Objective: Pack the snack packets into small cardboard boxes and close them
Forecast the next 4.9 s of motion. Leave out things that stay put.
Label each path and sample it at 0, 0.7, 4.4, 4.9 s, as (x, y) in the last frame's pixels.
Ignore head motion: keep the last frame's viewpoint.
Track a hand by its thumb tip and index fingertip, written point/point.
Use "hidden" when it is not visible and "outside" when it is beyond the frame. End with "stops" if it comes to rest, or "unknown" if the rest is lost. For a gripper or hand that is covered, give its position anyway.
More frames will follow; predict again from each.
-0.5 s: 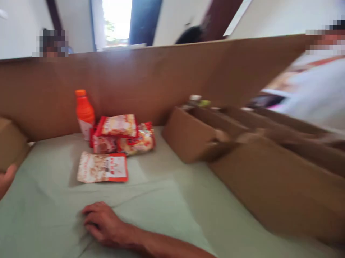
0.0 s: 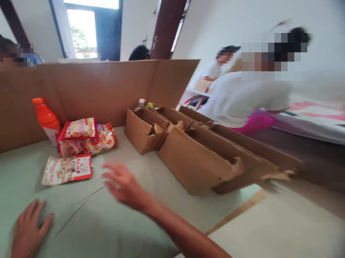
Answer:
small open cardboard box: (198, 159) (146, 194) (66, 228) (66, 228)
white and red nut snack pouch: (67, 170) (67, 170) (158, 196) outside
left hand: (46, 215)/(45, 203) (56, 252)/(47, 224) unknown
right hand: (106, 184)/(102, 181) (153, 219)/(146, 217) (162, 196)/(158, 179) outside/(135, 247)

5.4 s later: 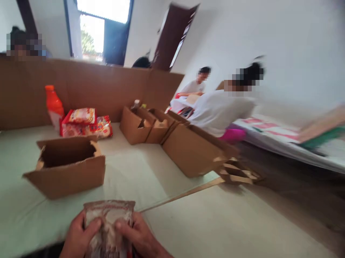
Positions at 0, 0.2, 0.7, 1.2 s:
white and red nut snack pouch: (109, 231) (107, 255) outside outside
left hand: (102, 216)/(100, 215) (103, 220)/(101, 227) (96, 232)/(93, 235) (82, 252)/(95, 240)
right hand: (117, 225)/(105, 224) (113, 224)/(109, 228) (120, 229)/(123, 237) (117, 234)/(118, 224)

